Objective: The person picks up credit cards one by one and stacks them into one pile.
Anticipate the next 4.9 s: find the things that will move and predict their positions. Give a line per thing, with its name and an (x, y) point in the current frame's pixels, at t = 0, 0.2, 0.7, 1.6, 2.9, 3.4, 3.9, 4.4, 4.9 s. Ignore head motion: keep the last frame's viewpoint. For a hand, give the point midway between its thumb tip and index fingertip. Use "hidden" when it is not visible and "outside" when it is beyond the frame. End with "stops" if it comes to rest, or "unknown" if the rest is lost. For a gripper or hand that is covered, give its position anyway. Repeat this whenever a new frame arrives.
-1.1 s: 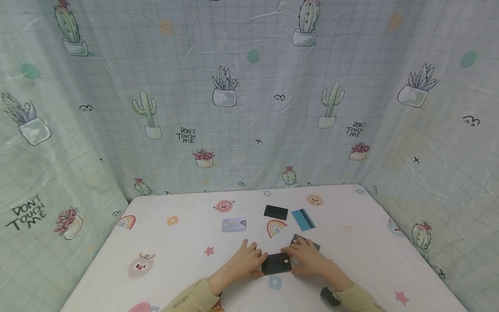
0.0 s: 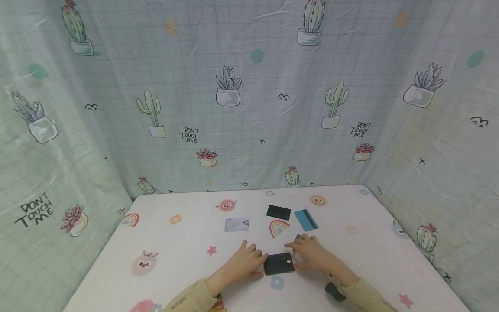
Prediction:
left hand: (263, 267) (262, 266) (253, 257) (236, 249) (229, 232) (225, 231) stops
right hand: (288, 257) (288, 255) (283, 249) (271, 238) (251, 224) (249, 224) (246, 226) stops

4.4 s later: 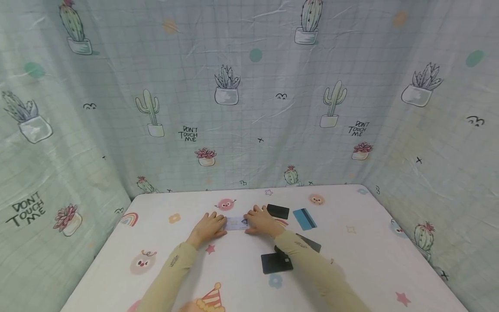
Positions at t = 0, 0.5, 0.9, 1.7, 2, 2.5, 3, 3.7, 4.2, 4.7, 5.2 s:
left hand: (224, 227) (225, 227) (225, 228) (225, 229) (226, 228) (227, 228) (227, 229) (227, 229) (228, 230) (229, 233) (231, 236)

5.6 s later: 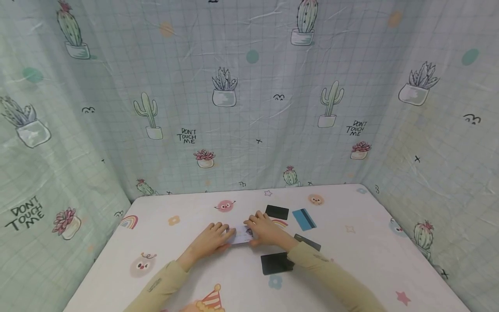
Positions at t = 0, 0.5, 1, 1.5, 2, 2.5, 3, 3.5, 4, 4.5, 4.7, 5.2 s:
pale lavender card: (241, 235) (242, 238) (244, 240) (248, 244) (251, 249) (257, 254) (263, 258) (268, 259) (273, 259) (277, 260) stops
left hand: (230, 239) (231, 242) (233, 245) (236, 249) (239, 253) (245, 258) (250, 263) (257, 264) (262, 264) (266, 265) stops
right hand: (245, 234) (246, 236) (248, 239) (253, 243) (256, 248) (262, 253) (268, 257) (275, 258) (279, 258) (283, 259) stops

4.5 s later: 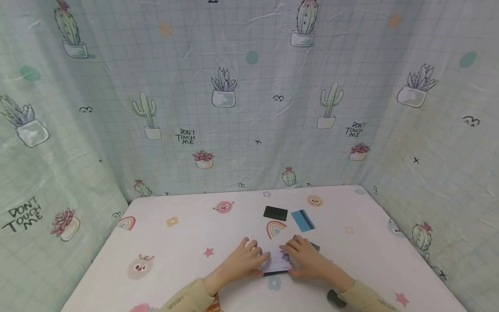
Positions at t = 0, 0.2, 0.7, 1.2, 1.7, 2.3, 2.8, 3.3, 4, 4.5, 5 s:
right hand: (282, 260) (283, 261) (282, 263) (282, 264) (282, 264) (282, 264) (283, 264) (283, 264) (283, 264) (286, 260) (290, 251)

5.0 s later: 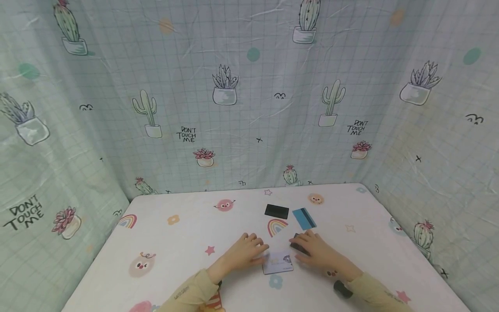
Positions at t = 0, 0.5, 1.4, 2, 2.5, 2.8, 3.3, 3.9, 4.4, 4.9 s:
left hand: (266, 255) (264, 245) (263, 226) (264, 219) (266, 217) stops
right hand: (291, 250) (293, 241) (295, 226) (289, 219) (286, 216) (284, 216) stops

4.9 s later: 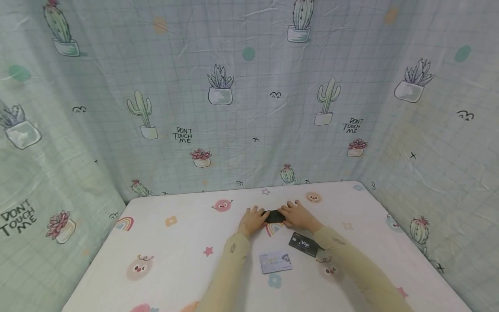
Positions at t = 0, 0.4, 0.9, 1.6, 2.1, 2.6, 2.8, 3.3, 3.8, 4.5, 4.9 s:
plain black card with magnetic stripe: (274, 217) (274, 217) (275, 217) (275, 218) (275, 219) (274, 221) (273, 222) (271, 225) (272, 226) (272, 232) (272, 239)
left hand: (268, 218) (267, 218) (268, 218) (268, 218) (268, 220) (265, 222) (264, 223) (263, 226) (263, 226) (262, 233) (263, 241)
right hand: (278, 216) (279, 217) (279, 217) (280, 218) (281, 219) (280, 221) (279, 221) (278, 223) (278, 227) (278, 231) (280, 236)

